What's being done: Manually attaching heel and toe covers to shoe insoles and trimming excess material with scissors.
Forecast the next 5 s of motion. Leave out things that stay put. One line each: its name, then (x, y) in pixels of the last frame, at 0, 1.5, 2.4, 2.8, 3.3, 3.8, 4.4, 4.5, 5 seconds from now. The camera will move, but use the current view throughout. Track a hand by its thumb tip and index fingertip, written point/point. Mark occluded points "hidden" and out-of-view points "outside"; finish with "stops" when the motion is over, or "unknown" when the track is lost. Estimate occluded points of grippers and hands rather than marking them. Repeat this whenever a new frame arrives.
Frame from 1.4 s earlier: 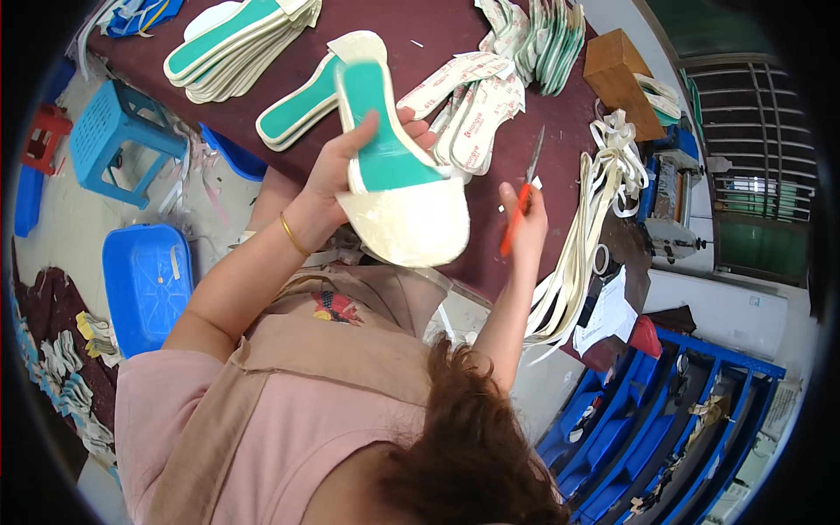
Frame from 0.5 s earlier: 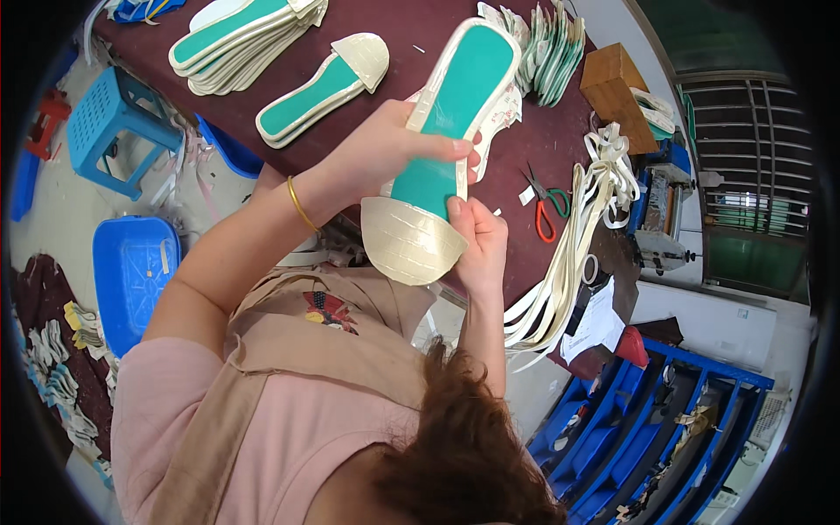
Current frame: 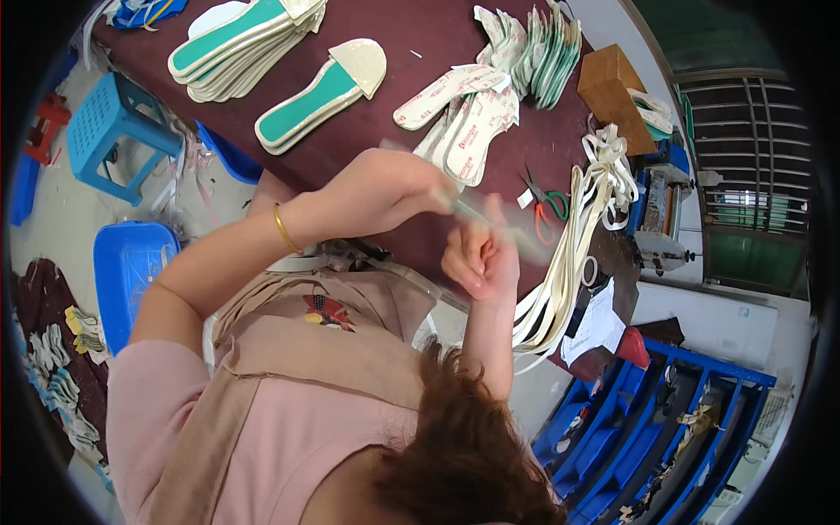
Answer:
green insole with cream toe cover: (466, 210) (409, 144) (310, 88) stops
green insole with cream toe cover: (449, 91) (449, 91) (449, 91) (449, 91) (449, 91) (431, 52) (385, 160) (369, 169) (367, 177)
long cream binding strip: hidden hidden hidden hidden (354, 258) (415, 239) (437, 245) (429, 253) (402, 234)
left hand: (429, 212)/(454, 198) (398, 147)/(424, 157) (343, 139)/(335, 113) (382, 221)/(400, 258) (411, 169)/(420, 177) (425, 64)/(425, 45) (422, 169)/(410, 156) (409, 144)/(409, 151) (409, 154)/(418, 157)
right hand: (512, 208)/(478, 240) (387, 210)/(427, 159) (394, 282)/(394, 265) (376, 276)/(379, 269) (436, 190)/(430, 173) (457, 211)/(456, 198) (466, 155)/(458, 148) (463, 166)/(456, 157) (431, 176)/(429, 172)

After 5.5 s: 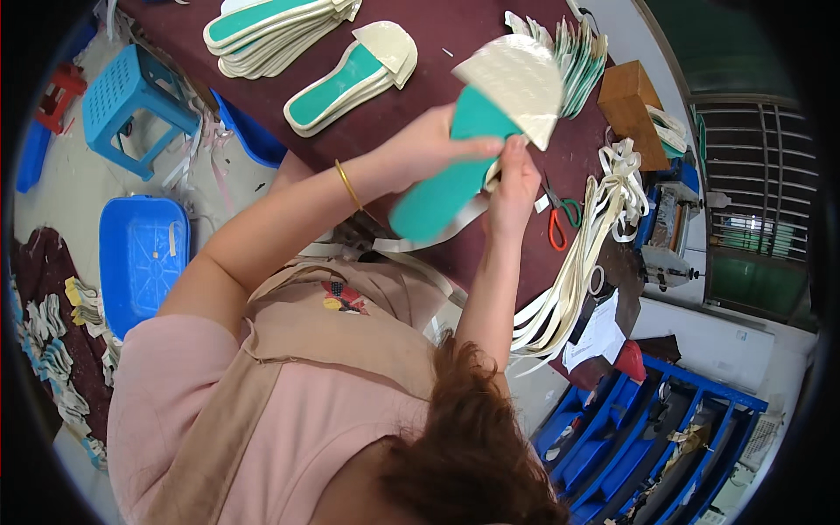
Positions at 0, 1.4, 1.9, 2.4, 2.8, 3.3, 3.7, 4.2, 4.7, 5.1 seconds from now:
scissors with red and green handles: (556, 210) (556, 210) (556, 210) (556, 210) (556, 210) (556, 210) (549, 219) (479, 223) (547, 202) (561, 212)
green insole with cream toe cover: (475, 142) (400, 160) (434, 167) (449, 155) (433, 134) (382, 87) (397, 132) (403, 146) (416, 151) (430, 139)
long cream binding strip: (453, 228) (484, 242) (442, 265) (452, 281) (459, 260) (449, 211) (414, 215) (432, 196) hidden hidden
left hand: (495, 146)/(496, 148) (446, 181)/(399, 148) (484, 115)/(470, 149) (464, 103)/(488, 137) (425, 73)/(477, 130) (365, 40)/(409, 58) (378, 108)/(419, 120) (388, 108)/(433, 124) (427, 113)/(447, 119) (461, 129)/(467, 121)
right hand: (520, 139)/(488, 153) (519, 182)/(522, 180) (470, 159)/(462, 168) (466, 153)/(460, 163) (469, 193)/(460, 200) (549, 196)/(553, 188) (534, 234)/(555, 230) (489, 271)/(417, 210) (538, 205)/(558, 198) (497, 206)/(496, 209)

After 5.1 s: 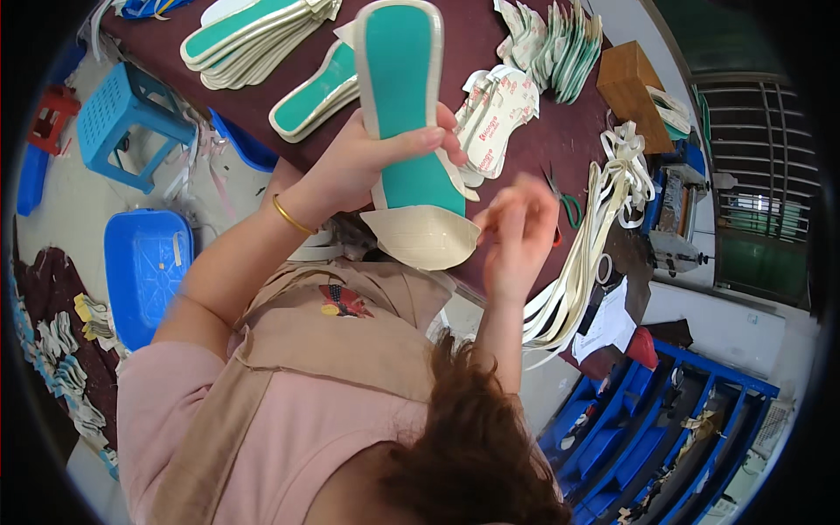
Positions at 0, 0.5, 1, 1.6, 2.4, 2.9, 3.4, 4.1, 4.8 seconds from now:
scissors with red and green handles: (560, 199) (560, 199) (560, 199) (560, 199) (560, 199) (560, 199) (560, 199) (551, 202) (396, 258)
green insole with cream toe cover: (409, 142) (441, 165) (497, 187) (485, 185) (426, 146) (411, 120) (331, 81) stops
long cream binding strip: hidden hidden (412, 259) (412, 259) (412, 259) (412, 259) (401, 232) (383, 189) (363, 211)
left hand: (440, 128)/(449, 118) (487, 160)/(490, 158) (439, 190)/(459, 172) (450, 191)/(466, 209) (406, 148)/(422, 173) (396, 128)/(415, 143) (411, 215)/(415, 177) (373, 193)/(371, 209) (351, 209)/(350, 218)
right hand: (488, 205)/(488, 207) (447, 213)/(428, 246) (514, 189)/(461, 209) (561, 176)/(525, 145) (395, 192)/(411, 158) (417, 177)/(418, 161) (416, 210)/(424, 205) (553, 225)/(562, 210) (404, 275)/(380, 256)

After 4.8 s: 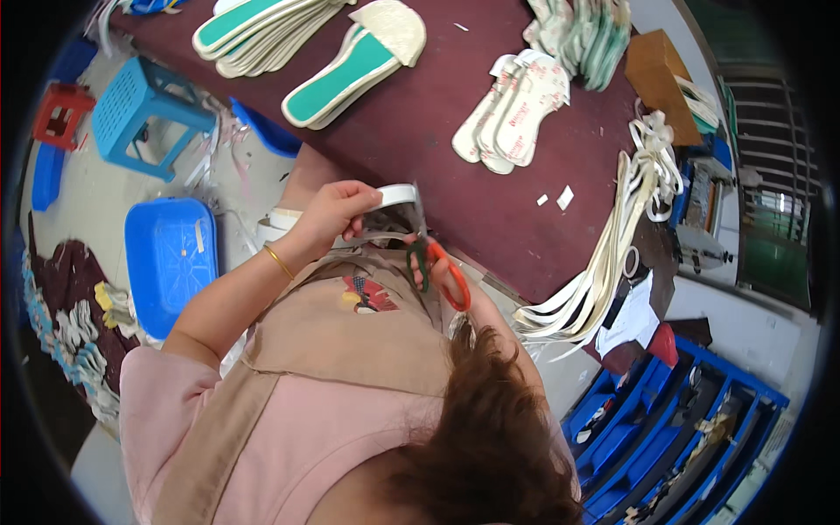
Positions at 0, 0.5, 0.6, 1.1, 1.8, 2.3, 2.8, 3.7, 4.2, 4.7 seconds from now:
scissors with red and green handles: (427, 247) (558, 206) (582, 209) stops
green insole with cream toe cover: (530, 109) (530, 109) (530, 109) (531, 111) (438, 107) (453, 172) (454, 163) (547, 121) (469, 64) (519, 205)
long cream binding strip: (391, 196) (419, 189) (468, 201) (483, 203) (487, 207) (475, 247) (469, 251) (518, 243) (471, 208) (519, 263)
left hand: (378, 193)/(378, 202) (409, 190)/(415, 191) (460, 201)/(462, 205) (552, 106)/(533, 80) (433, 70)/(451, 79) (470, 148)/(466, 151) (470, 147)/(470, 135) (543, 147)/(544, 137) (489, 55)/(505, 71) (515, 186)/(501, 170)
right hand: (432, 261)/(407, 241) (539, 219)/(565, 204) (489, 215)/(491, 197) (530, 151)/(532, 143) (532, 134)/(534, 151) (492, 160)/(491, 159) (503, 162)/(496, 156) (581, 119)/(551, 136) (472, 176)/(471, 190) (539, 191)/(544, 183)

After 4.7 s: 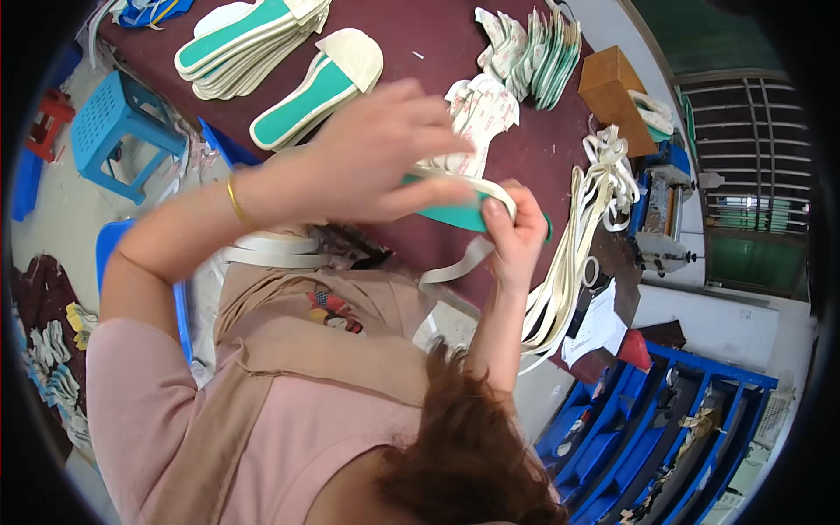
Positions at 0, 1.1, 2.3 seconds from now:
scissors with red and green handles: (546, 228) (546, 228) (522, 215)
green insole with cream toe cover: (453, 203) (387, 196) (391, 138)
long cream binding strip: (462, 262) (417, 207) (482, 198)
left hand: (455, 193)/(444, 182) (433, 127)/(428, 159) (369, 90)/(399, 108)
right hand: (481, 199)/(486, 192) (395, 205)/(401, 212) (509, 221)/(508, 215)

